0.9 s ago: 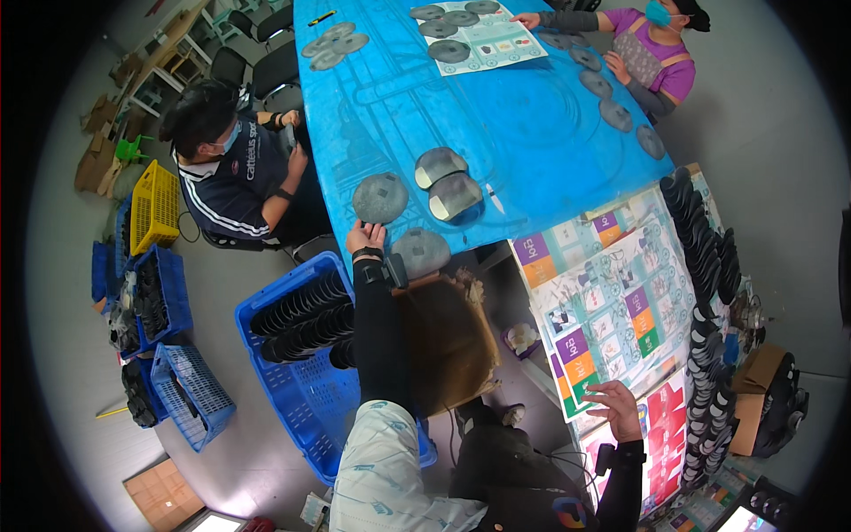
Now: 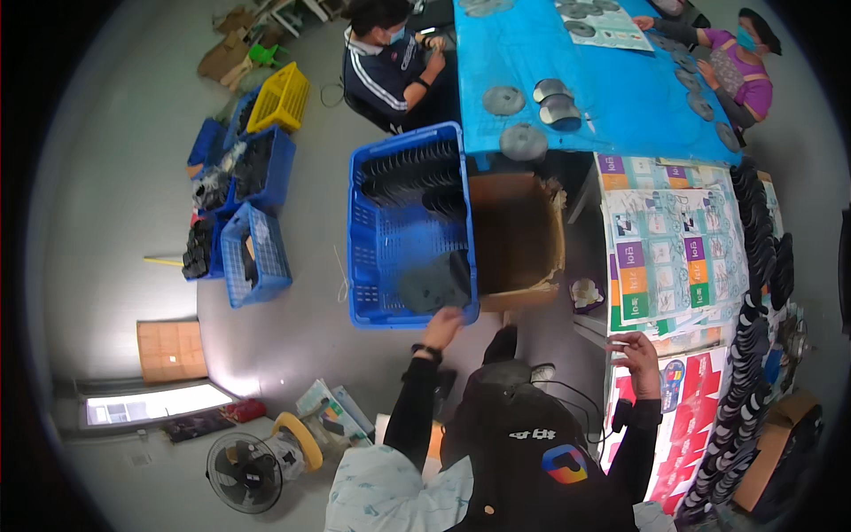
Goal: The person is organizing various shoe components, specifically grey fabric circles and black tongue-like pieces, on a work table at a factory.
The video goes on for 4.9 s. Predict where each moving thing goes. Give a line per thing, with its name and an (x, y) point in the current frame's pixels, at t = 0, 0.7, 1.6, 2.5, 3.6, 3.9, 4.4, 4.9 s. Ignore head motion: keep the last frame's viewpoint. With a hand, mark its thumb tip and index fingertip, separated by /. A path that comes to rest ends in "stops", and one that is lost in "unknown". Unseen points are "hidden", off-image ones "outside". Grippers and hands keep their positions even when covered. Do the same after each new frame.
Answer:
stack of black tongue-shaped pieces: hidden hidden hidden (747, 412) (747, 412) (747, 412) (737, 432) (744, 435)
dark grey fabric sheet: (433, 282) (434, 278) (458, 288) hidden hidden hidden hidden hidden
left hand: (463, 315)/(462, 310) (403, 270)/(389, 260) (469, 269)/(464, 262) (526, 270)/(528, 268) (772, 386)/(786, 367) (764, 399)/(768, 373) (760, 408)/(754, 400) (746, 425)/(766, 409)
right hand: (628, 347)/(622, 337) (589, 384)/(587, 373) (558, 398)/(560, 391) (656, 454)/(654, 450) (631, 521)/(632, 523) (710, 464)/(720, 485) (718, 452)/(727, 474) (723, 448)/(731, 466)

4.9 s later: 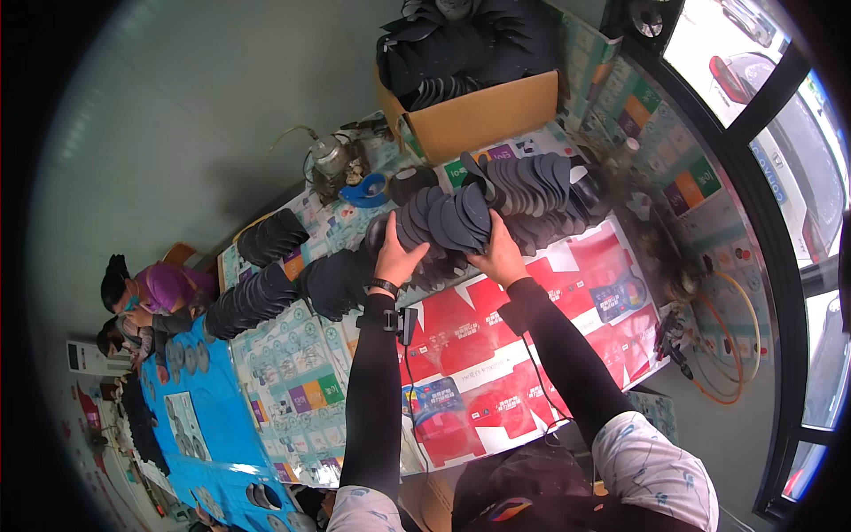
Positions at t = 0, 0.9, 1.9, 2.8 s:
stack of black tongue-shaped pieces: (443, 219) (407, 375) (433, 389) (433, 389)
left hand: (424, 242)/(392, 210) (440, 409)/(403, 414) (441, 454)/(442, 446) (564, 392)/(547, 389)
right hand: (472, 254)/(494, 210) (439, 350)/(405, 332) (652, 457)/(650, 448) (571, 386)/(575, 367)

